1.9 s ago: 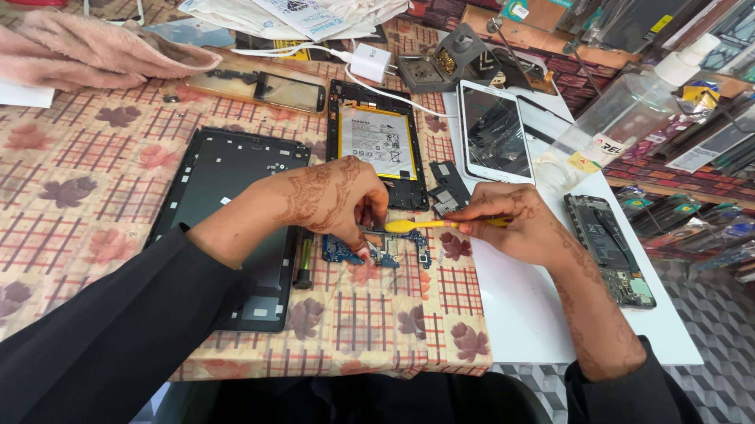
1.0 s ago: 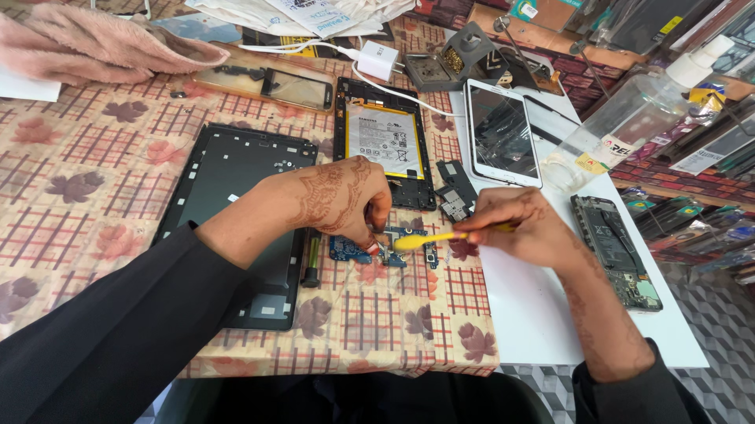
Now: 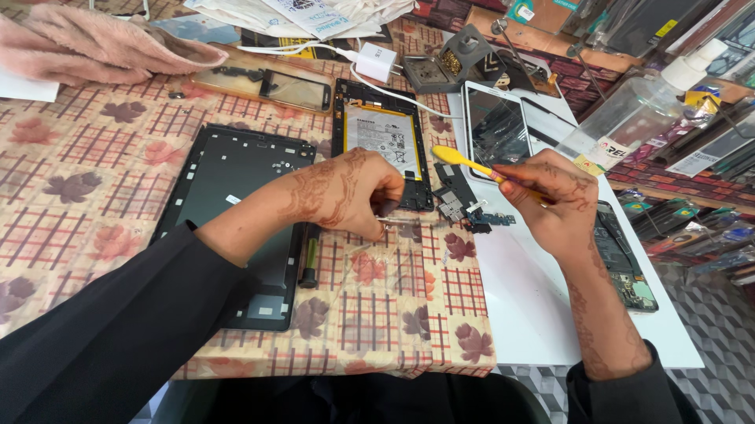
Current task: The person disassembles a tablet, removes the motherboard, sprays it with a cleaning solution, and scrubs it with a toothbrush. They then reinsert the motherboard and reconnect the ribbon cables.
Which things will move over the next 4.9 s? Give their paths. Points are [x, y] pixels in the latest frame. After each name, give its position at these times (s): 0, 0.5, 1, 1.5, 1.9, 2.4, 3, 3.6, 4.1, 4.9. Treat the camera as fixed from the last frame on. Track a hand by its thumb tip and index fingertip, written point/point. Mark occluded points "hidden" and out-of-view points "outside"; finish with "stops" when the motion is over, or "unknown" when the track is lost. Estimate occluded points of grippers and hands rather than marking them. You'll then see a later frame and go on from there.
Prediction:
yellow and purple toothbrush: [495, 175] [488, 180] [448, 226] [441, 234] [442, 241] [454, 250] [444, 226] [423, 234] [397, 238] [413, 223]
blue motherboard: [389, 219] [386, 248] stops
left hand: [378, 236]/[379, 213] [375, 219]/[379, 213] [342, 260]/[357, 217] [345, 260]/[356, 218] [342, 261]/[357, 218] [343, 262]/[355, 221] [344, 262]/[356, 212] [318, 254]/[351, 216] [315, 256]/[348, 222] [334, 258]/[357, 206]
right hand: [501, 185]/[500, 167] [495, 189]/[492, 172] [458, 235]/[445, 218] [452, 242]/[439, 230] [452, 247]/[437, 235] [464, 255]/[451, 242] [456, 233]/[441, 219] [440, 239]/[419, 226] [423, 243]/[397, 232] [430, 234]/[413, 218]

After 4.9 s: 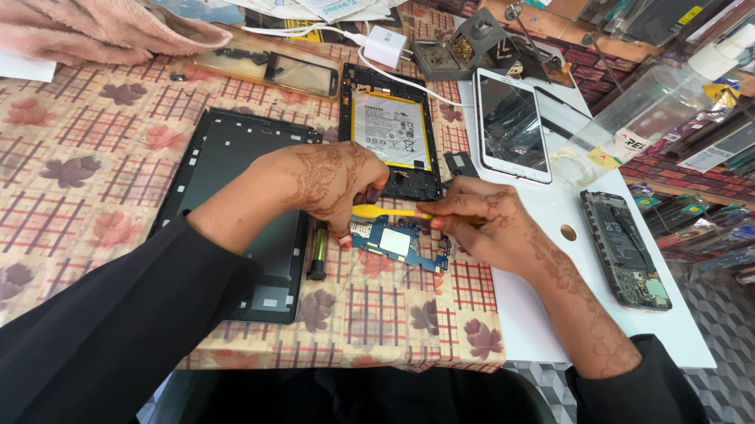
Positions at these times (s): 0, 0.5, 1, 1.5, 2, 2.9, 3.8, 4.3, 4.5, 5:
yellow and purple toothbrush: [422, 214] [484, 219] [478, 208] [475, 236] [473, 230] [469, 236] [473, 237] [496, 205] [520, 154] [534, 176]
blue motherboard: [395, 243] [397, 241] [396, 229] [395, 225] [391, 220] [387, 232] [391, 230] [389, 231] [392, 235] [413, 157]
left hand: [340, 248]/[364, 195] [342, 248]/[364, 202] [340, 252]/[357, 199] [338, 253]/[356, 199] [336, 251]/[356, 197] [332, 252]/[356, 201] [337, 250]/[356, 201] [334, 249]/[357, 201] [338, 250]/[368, 199] [390, 140]/[387, 126]
right hand: [439, 226]/[422, 209] [491, 227]/[483, 211] [489, 217]/[480, 196] [487, 242]/[477, 226] [481, 240]/[471, 220] [481, 243]/[474, 229] [486, 247]/[474, 230] [504, 213]/[497, 201] [527, 175]/[522, 151] [527, 184]/[538, 168]

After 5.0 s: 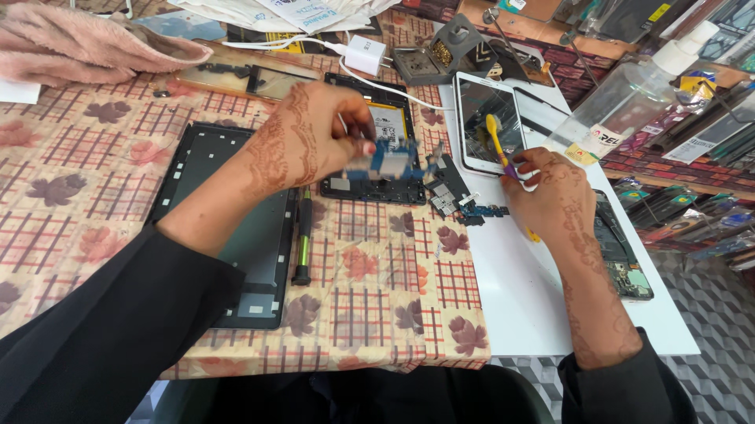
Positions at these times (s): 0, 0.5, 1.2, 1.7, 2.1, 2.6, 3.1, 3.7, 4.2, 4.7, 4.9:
yellow and purple toothbrush: [511, 174] [495, 179] stops
blue motherboard: [390, 163] [374, 144] [382, 197] [378, 203] [387, 219] [396, 243] [437, 140] [373, 161] [372, 148] stops
open tablet body with yellow-edged battery: [374, 137] [372, 139] [376, 210] [380, 212] [380, 211] [380, 210] [368, 223] stops
left hand: [367, 147]/[364, 134] [335, 142]/[336, 127] [337, 213]/[331, 183] [340, 220]/[347, 181] [353, 168]/[343, 138] [349, 176]/[349, 140] [343, 186]/[351, 124] [340, 167]/[334, 105] [328, 149]/[329, 118] [334, 149]/[340, 127] [337, 150]/[337, 128]
right hand: [507, 183]/[517, 167] [412, 232]/[402, 197] [441, 307]/[436, 291] [424, 213]/[415, 185] [420, 222]/[417, 200] [422, 214]/[421, 197] [420, 82]/[413, 53] [372, 157]/[380, 113] [397, 169]/[393, 132] [395, 149]/[384, 133] [393, 150]/[383, 136]

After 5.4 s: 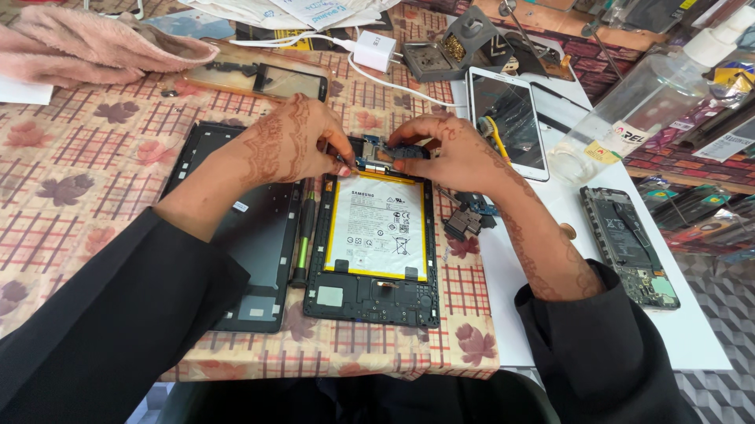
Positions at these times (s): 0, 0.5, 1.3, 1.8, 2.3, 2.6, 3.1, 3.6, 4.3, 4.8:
left hand: [344, 173]/[350, 160] [340, 174]/[347, 162] [335, 173]/[367, 162] [333, 172]/[365, 163] [330, 170]/[364, 163] [353, 177]/[364, 174] [353, 172]/[345, 170] [355, 177]/[361, 173] stops
right hand: [397, 170]/[393, 145] [397, 158]/[393, 143] [391, 163]/[388, 154] [380, 164]/[382, 149] [383, 167]/[381, 150] [380, 168]/[380, 152] [381, 169]/[385, 156] [399, 178]/[394, 147] [408, 180]/[398, 150] [409, 182]/[399, 160]

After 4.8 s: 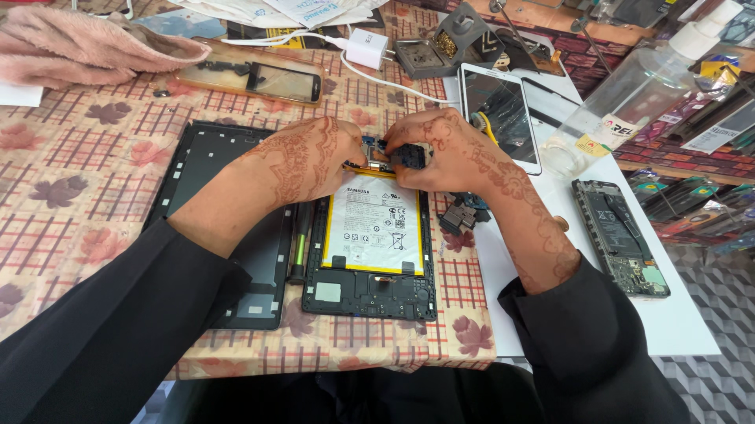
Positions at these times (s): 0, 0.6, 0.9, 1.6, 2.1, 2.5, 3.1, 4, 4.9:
blue motherboard: [379, 154] [375, 154] [372, 153] [372, 153] [373, 161] [372, 157] [363, 152] [363, 155] [375, 124]
open tablet body with yellow-edged battery: [374, 223] [374, 223] [374, 223] [374, 223] [374, 223] [374, 223] [374, 223] [372, 228] [402, 217]
left hand: [345, 172]/[358, 167] [343, 173]/[362, 171] [349, 171]/[344, 172] [347, 169]/[345, 162] [344, 150]/[354, 163] [347, 148]/[359, 157] [314, 149]/[327, 130] [310, 182]/[346, 122] [353, 149]/[366, 110]
right hand: [401, 177]/[391, 155] [402, 177]/[374, 167] [398, 177]/[375, 172] [399, 182]/[375, 174] [403, 178]/[374, 171] [402, 173]/[377, 163] [380, 180]/[367, 168] [340, 191]/[362, 119] [386, 137]/[392, 105]

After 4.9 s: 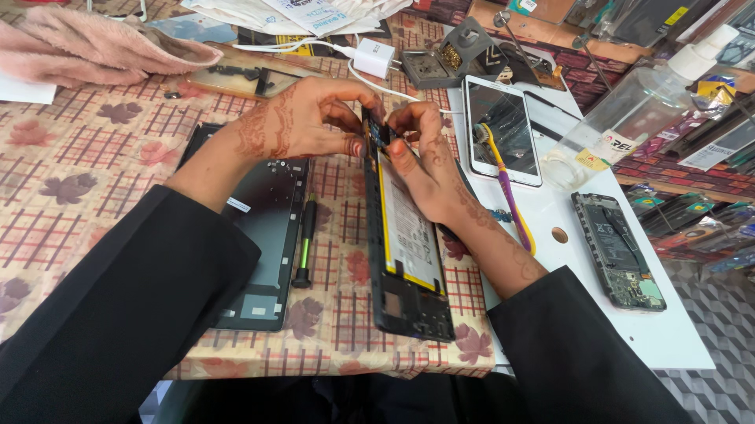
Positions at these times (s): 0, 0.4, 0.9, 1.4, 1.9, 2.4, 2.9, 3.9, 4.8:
blue motherboard: [381, 133] [380, 141] [381, 144] [384, 146] [382, 148] [382, 147] [384, 148] [392, 139] [377, 150]
open tablet body with yellow-edged battery: [406, 224] [409, 226] [409, 227] [409, 227] [406, 228] [407, 228] [409, 229] [421, 221] [388, 219]
left hand: [359, 156]/[373, 119] [361, 151]/[376, 121] [357, 149]/[372, 127] [357, 148]/[370, 125] [354, 156]/[370, 132] [355, 152]/[370, 129] [356, 151]/[370, 129] [375, 145]/[377, 124] [356, 145]/[353, 108]
right hand: [393, 145]/[399, 115] [389, 157]/[393, 138] [394, 158]/[392, 150] [404, 160]/[395, 146] [398, 163]/[387, 149] [403, 159]/[389, 148] [405, 161]/[389, 151] [411, 147]/[392, 140] [422, 120]/[386, 135]

